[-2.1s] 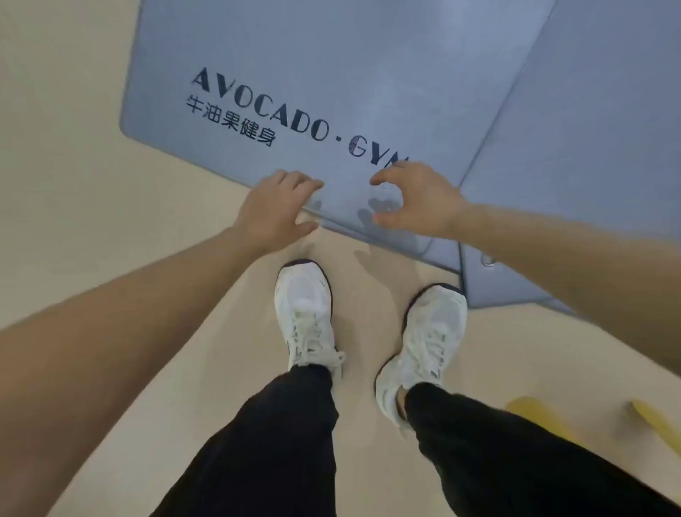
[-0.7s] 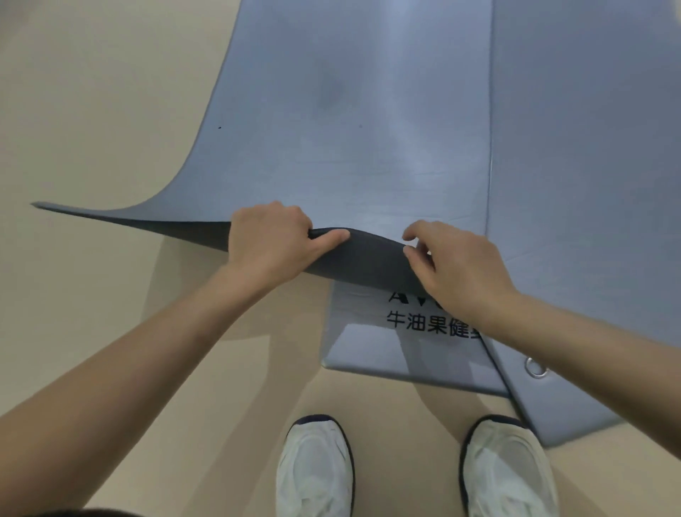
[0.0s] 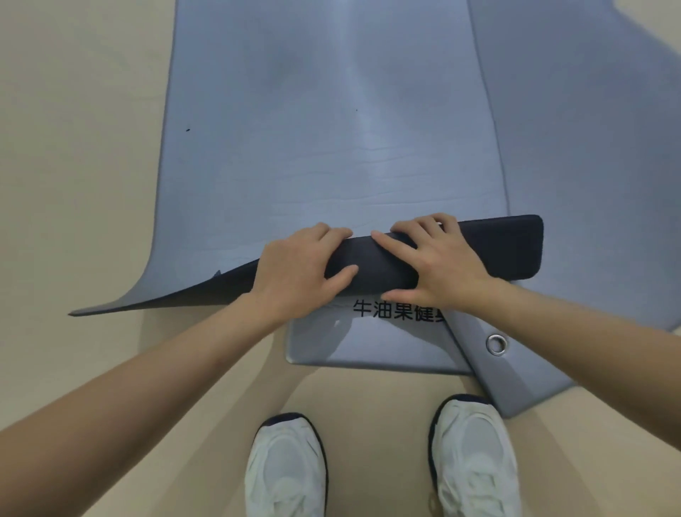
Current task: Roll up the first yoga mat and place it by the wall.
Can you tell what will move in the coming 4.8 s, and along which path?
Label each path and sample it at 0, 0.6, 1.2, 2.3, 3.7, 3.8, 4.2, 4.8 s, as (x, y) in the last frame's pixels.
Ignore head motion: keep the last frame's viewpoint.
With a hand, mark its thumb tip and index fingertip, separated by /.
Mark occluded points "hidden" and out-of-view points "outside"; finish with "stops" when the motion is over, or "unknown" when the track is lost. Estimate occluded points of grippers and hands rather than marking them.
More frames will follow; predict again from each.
blue-grey yoga mat with black underside: (335, 149) (332, 145) (332, 156) (334, 160) (337, 87) (339, 115) (347, 246) (339, 264)
left hand: (353, 263)/(343, 240) (322, 260)/(304, 208) (324, 255)/(282, 244) (336, 232)/(328, 197) (337, 197)/(315, 141) (338, 218)/(315, 167) (354, 353)/(324, 303) (369, 378)/(348, 303)
right hand: (384, 293)/(383, 229) (389, 252)/(385, 205) (385, 257)/(412, 240) (389, 256)/(411, 204) (381, 196)/(401, 140) (384, 217)/(408, 165) (410, 342)/(431, 293) (409, 347)/(418, 311)

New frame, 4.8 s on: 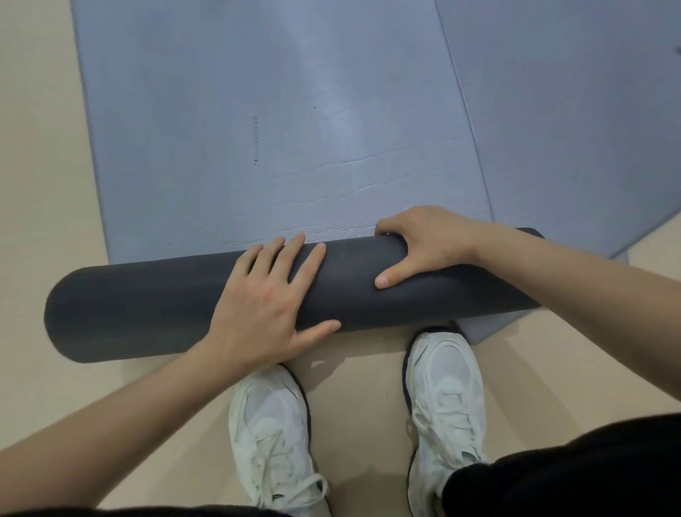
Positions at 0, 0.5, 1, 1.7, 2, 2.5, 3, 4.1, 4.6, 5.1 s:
blue-grey yoga mat with black underside: (298, 208) (299, 188) (300, 166) (297, 134) (283, 110) (304, 89) (293, 47) (319, 210) (335, 251) (328, 214)
left hand: (337, 318)/(311, 248) (331, 249)/(323, 212) (304, 250)/(281, 202) (304, 129)/(289, 128) (291, 172)/(290, 145) (302, 169)/(280, 75) (299, 96)/(278, 35) (315, 293)/(307, 199) (326, 319)/(313, 235) (326, 226)/(331, 173)
right hand: (374, 284)/(384, 251) (348, 280)/(364, 222) (342, 223)/(351, 191) (342, 213)/(356, 141) (338, 174)/(349, 107) (338, 145)/(361, 86) (351, 134)/(363, 36) (389, 270)/(385, 207) (401, 288)/(388, 241) (362, 250)/(377, 195)

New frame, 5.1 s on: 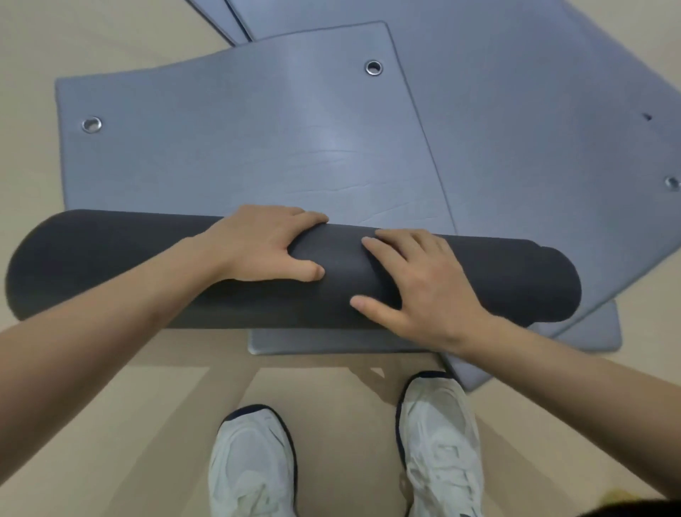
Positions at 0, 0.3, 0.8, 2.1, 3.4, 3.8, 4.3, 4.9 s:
blue-grey yoga mat with black underside: (325, 256) (329, 248) (325, 224) (310, 127) (342, 289) (335, 239) (302, 203) (322, 168)
left hand: (323, 269)/(329, 215) (320, 254)/(312, 220) (314, 228)/(306, 192) (310, 173)/(302, 78) (335, 319)/(325, 246) (342, 250)/(330, 198) (334, 254)/(333, 204) (337, 180)/(335, 123)
right hand: (357, 293)/(373, 238) (349, 297)/(370, 228) (352, 225)/(369, 181) (352, 194)/(376, 78) (396, 311)/(370, 218) (390, 255)/(396, 199) (380, 205)/(386, 159) (402, 209)/(437, 138)

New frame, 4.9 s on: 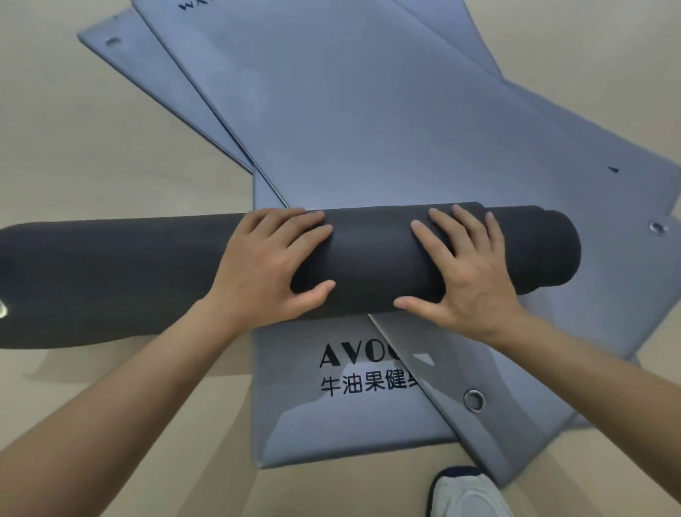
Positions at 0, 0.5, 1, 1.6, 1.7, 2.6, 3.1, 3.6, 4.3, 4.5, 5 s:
blue-grey yoga mat with black underside: (314, 267) (336, 241) (331, 224) (215, 232) (207, 237) (132, 243) (13, 197) hidden hidden hidden hidden
left hand: (330, 277)/(322, 225) (356, 295)/(361, 214) (359, 269)/(354, 181) (294, 292)/(261, 217) (291, 292)/(246, 237) (296, 321)/(190, 290) (195, 317)/(69, 245) unknown
right hand: (398, 296)/(420, 225) (436, 226)/(466, 175) (510, 228)/(540, 200) (419, 282)/(438, 244) (405, 276)/(428, 226) (330, 293)/(309, 221) (198, 275)/(235, 228) unknown

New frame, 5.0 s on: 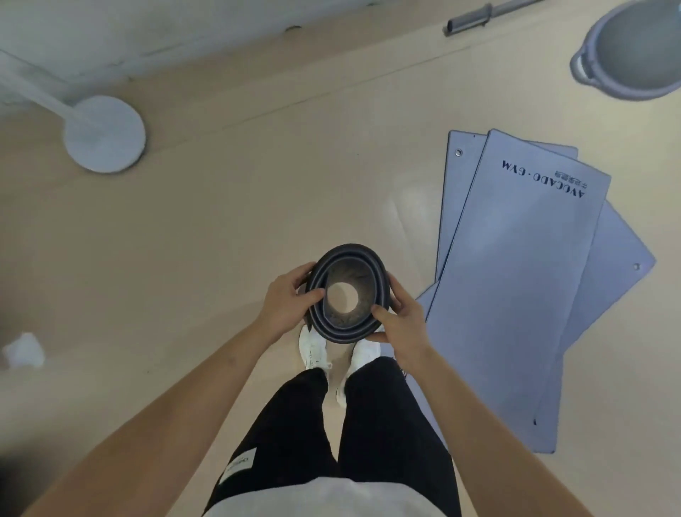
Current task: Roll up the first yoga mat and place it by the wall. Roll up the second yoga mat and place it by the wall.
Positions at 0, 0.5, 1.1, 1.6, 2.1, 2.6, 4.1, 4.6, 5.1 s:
blue-grey yoga mat with black underside: (348, 293) (229, 92) outside outside outside outside outside hidden hidden
left hand: (324, 291)/(318, 262) (218, 187)/(193, 135) (90, 69)/(65, 32) outside outside outside (107, 65)/(108, 66) (233, 474)/(239, 481) outside
right hand: (372, 309)/(379, 270) (293, 148)/(261, 72) outside outside outside outside (152, 138)/(166, 136) outside outside

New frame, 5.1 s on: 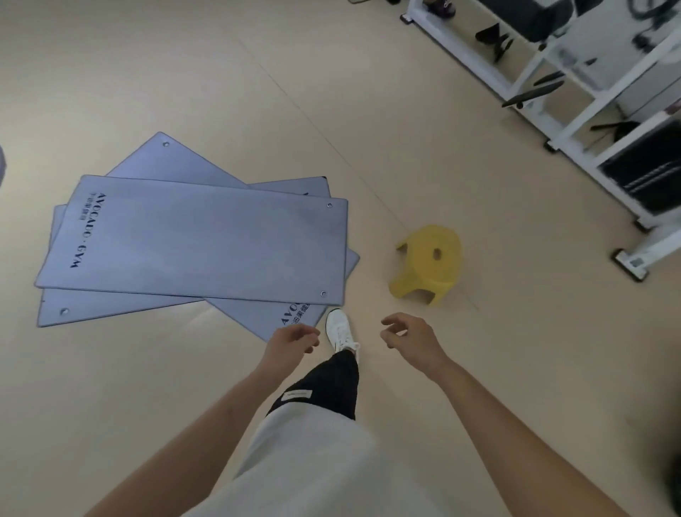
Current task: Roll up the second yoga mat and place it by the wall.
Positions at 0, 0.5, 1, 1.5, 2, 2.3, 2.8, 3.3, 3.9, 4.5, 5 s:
blue-grey yoga mat with black underside: (202, 240) (202, 240) (202, 240) (202, 240) (308, 262) (286, 256) (233, 239) (250, 245) (267, 257) (291, 264) (298, 265)
left hand: (312, 342)/(319, 341) (326, 191)/(330, 191) (316, 186)/(314, 194) (342, 242)/(327, 249) (342, 249)/(327, 251) (340, 244)/(334, 253) (321, 221)/(323, 241) (340, 237)/(327, 236) (345, 257)/(314, 255) (351, 259)/(333, 266) (353, 260)/(342, 275)
right hand: (383, 337)/(382, 329) (384, 179)/(381, 176) (338, 160)/(325, 157) (348, 236)/(330, 236) (344, 244)/(331, 241) (341, 235)/(337, 235) (321, 214)/(330, 210) (335, 214)/(344, 200) (322, 235)/(323, 230) (352, 245)/(331, 238) (358, 246)/(350, 241)

